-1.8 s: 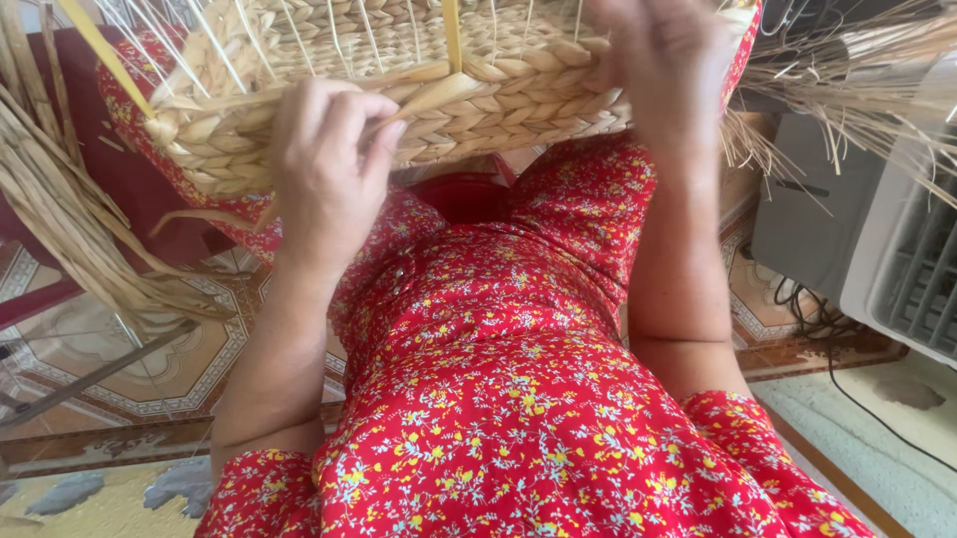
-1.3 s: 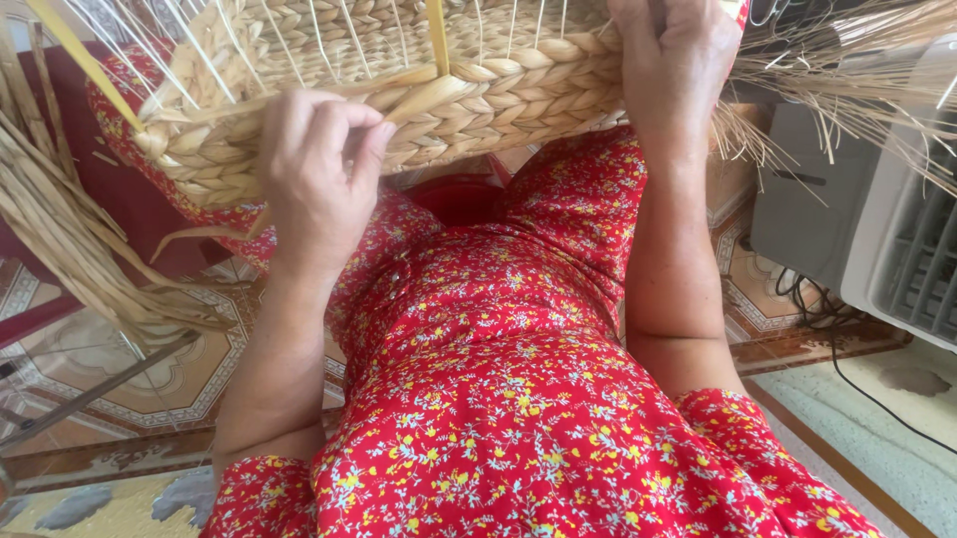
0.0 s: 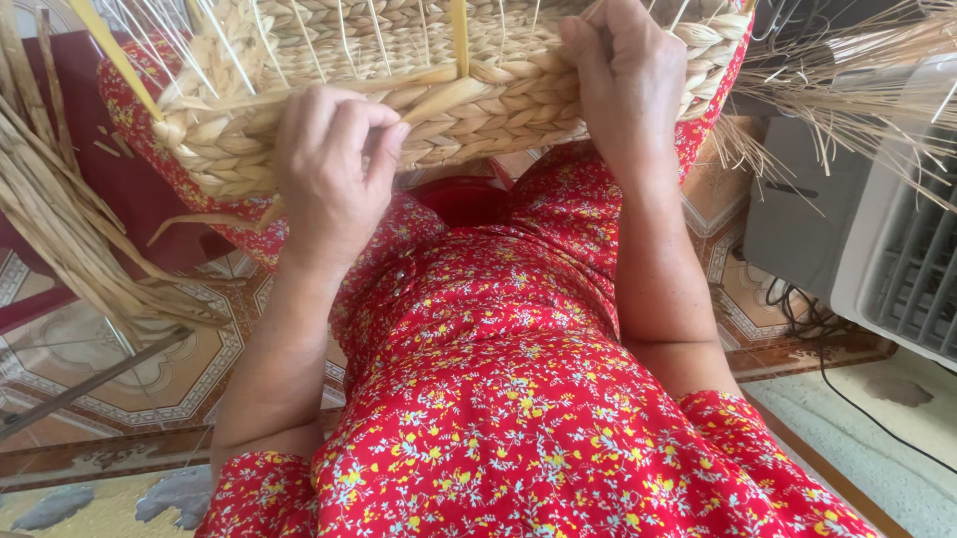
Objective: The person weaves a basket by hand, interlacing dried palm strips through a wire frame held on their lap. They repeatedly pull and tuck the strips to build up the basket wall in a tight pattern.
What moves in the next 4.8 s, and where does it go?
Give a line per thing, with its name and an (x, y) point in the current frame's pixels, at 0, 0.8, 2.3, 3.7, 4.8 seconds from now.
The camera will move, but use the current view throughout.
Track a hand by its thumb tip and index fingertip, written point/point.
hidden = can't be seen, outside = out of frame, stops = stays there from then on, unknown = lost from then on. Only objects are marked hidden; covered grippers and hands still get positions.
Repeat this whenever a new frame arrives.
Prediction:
shorter dried palm strip: (374, 138) (372, 145) hidden (217, 227) hidden
pale dried palm strip: hidden hidden (264, 76) (351, 85) (335, 36)
left hand: (410, 117)/(385, 125) (386, 104)/(351, 86) (431, 118)/(440, 112) (347, 103)/(321, 82) (356, 95)/(333, 107)
right hand: (581, 11)/(594, 27) (538, 34)/(552, 33) (455, 66)/(442, 47) (411, 77)/(407, 70) (401, 68)/(403, 60)

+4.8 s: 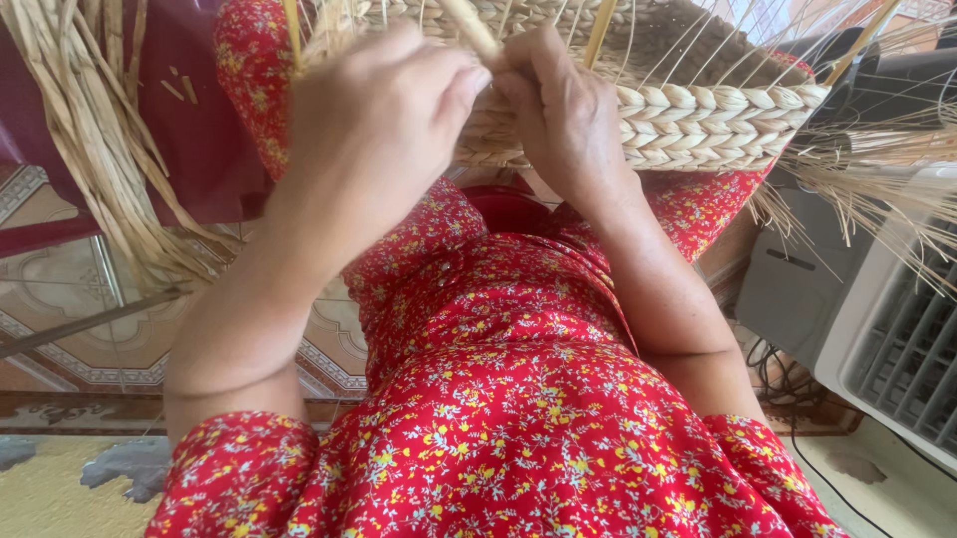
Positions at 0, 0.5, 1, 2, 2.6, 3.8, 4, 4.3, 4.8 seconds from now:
shorter dried palm strip: hidden hidden (285, 118) (397, 122) (309, 171) (309, 171) (309, 171) (309, 171) hidden
long dried palm strip: hidden hidden hidden hidden hidden hidden (8, 187) (335, 155) (231, 149)
pale dried palm strip: (467, 25) (315, 9) (352, 33) (413, 72) (408, 84) (408, 84) hidden hidden hidden
left hand: (482, 81)/(456, 87) (487, 109)/(455, 17) (441, 104)/(436, 78) (413, 92)/(393, 45) (51, 46)/(59, 53) unknown
right hand: (508, 69)/(515, 62) (499, 67)/(495, 71) (517, 47)/(522, 38) (460, 73)/(448, 61) (556, 73)/(544, 63) (593, 119)/(583, 111) (525, 159)/(509, 137) (539, 158)/(539, 98) (461, 126)/(458, 118)

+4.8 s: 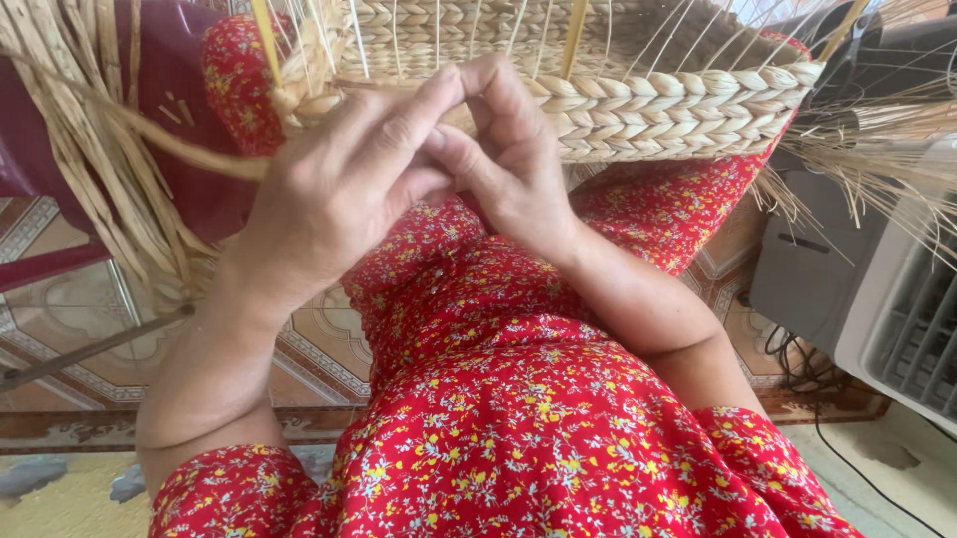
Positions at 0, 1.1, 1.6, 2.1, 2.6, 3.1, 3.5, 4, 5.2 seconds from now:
shorter dried palm strip: hidden hidden hidden (342, 44) (419, 13) (181, 77) (127, 174) (239, 31) hidden
long dried palm strip: (224, 161) (223, 129) (218, 174) (186, 242) (186, 242) (186, 242) (128, 98) (152, 76) hidden
left hand: (454, 192)/(445, 97) (449, 87)/(436, 71) (424, 113)/(424, 79) (393, 102)/(354, 91) (407, 54)/(424, 62) (397, 133)/(362, 91) (350, 69)/(332, 58) (351, 8)/(357, 10) (326, 116)/(330, 86)
right hand: (457, 128)/(454, 120) (467, 126)/(475, 117) (451, 28)/(458, 28) (419, 71)/(423, 58) (434, 45)/(431, 25) (416, 52)/(417, 37) (378, 97)/(370, 50) (414, 62)/(406, 30) (379, 55)/(378, 31)

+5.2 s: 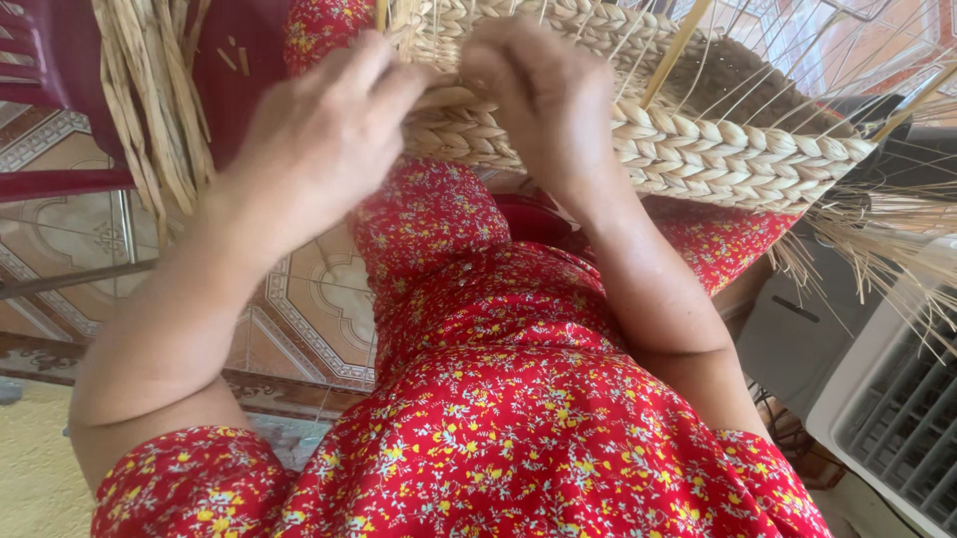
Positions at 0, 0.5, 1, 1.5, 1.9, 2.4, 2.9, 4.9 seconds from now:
shorter dried palm strip: hidden hidden (196, 62) (244, 67) (223, 106) (195, 159) (348, 114) (322, 107)
long dried palm strip: hidden (244, 72) (266, 59) (295, 43) (325, 26) (341, 61) (350, 81) hidden
left hand: (401, 103)/(413, 75) (422, 47)/(421, 59) (419, 79)/(411, 38) (387, 90)/(407, 50) (340, 77)/(323, 64) outside/(387, 19) (345, 81)/(318, 71) (255, 118)/(267, 138)
right hand: (466, 54)/(471, 31) (465, 53)/(467, 31) (436, 63)/(438, 56) (456, 32)/(458, 24) (407, 64)/(415, 48) (440, 36)/(433, 27) (406, 42)/(414, 35) unknown

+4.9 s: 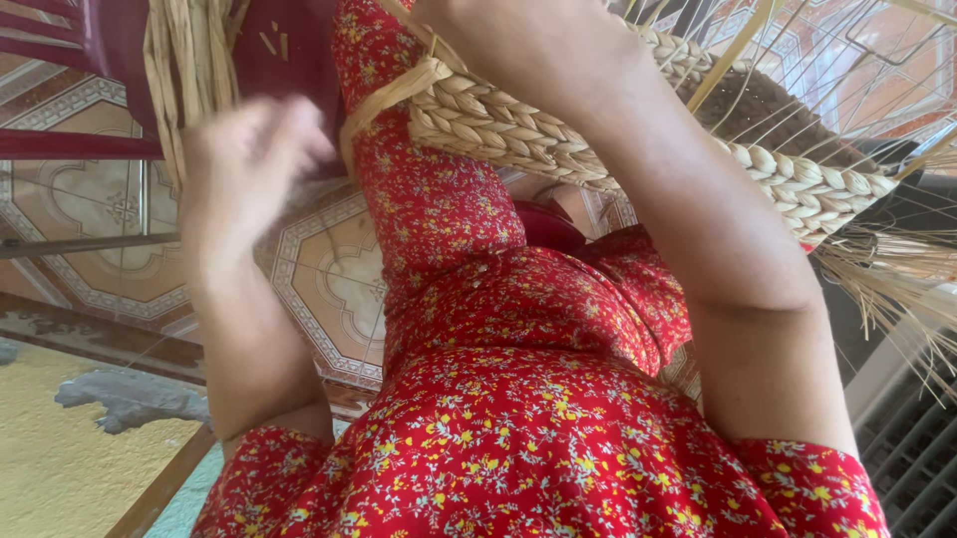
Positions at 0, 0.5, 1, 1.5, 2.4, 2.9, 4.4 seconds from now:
shorter dried palm strip: (374, 102) (346, 63) hidden hidden (462, 25) (541, 82) (539, 91)
long dried palm strip: hidden hidden hidden (270, 29) (346, 2) (287, 2) (565, 295)
left hand: (310, 106)/(317, 127) (400, 82)/(405, 64) (404, 34)/(408, 28) (443, 15)/(443, 4) (436, 47)/(454, 47) (442, 46)/(436, 7) (476, 52)/(486, 42)

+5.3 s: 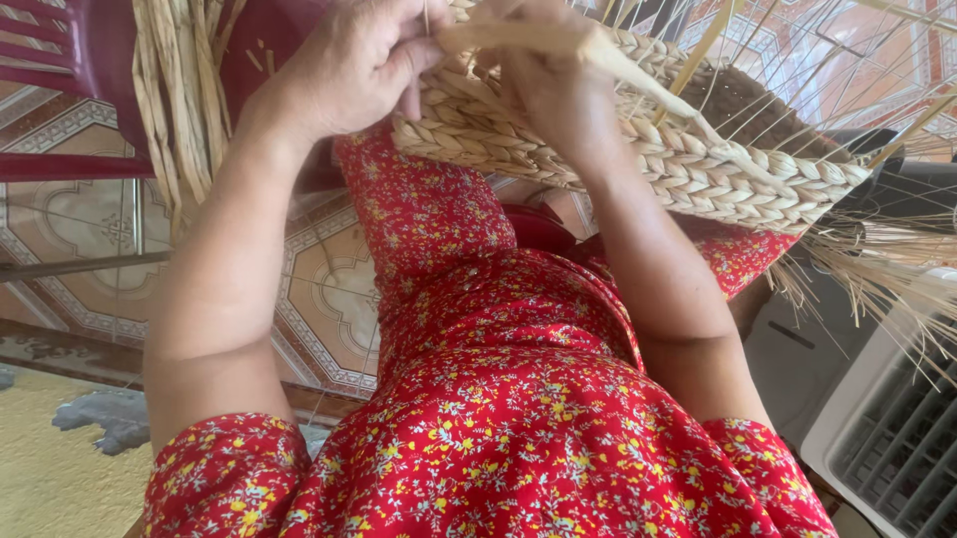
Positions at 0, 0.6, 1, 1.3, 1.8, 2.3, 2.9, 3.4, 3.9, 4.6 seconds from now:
shorter dried palm strip: (486, 102) (486, 102) (521, 152) (585, 41) (538, 67) (566, 90) (526, 94) (545, 150) (545, 150) (577, 106)
long dried palm strip: (621, 67) (583, 121) (640, 154) (640, 154) (640, 154) (640, 154) (631, 33) (721, 47) (661, 135) (664, 286)
left hand: (442, 31)/(445, 35) (472, 52)/(477, 60) (461, 32)/outside (486, 59)/(488, 54) (492, 39)/(492, 44) unknown
right hand: (500, 39)/(495, 34) (561, 133)/(589, 105) (538, 157)/(526, 138) (568, 68)/(557, 22) (522, 83)/(541, 58) (577, 114)/(596, 103) (553, 105)/(552, 78) (595, 70)/(592, 62) (627, 139)/(653, 114) (610, 113)/(614, 98)

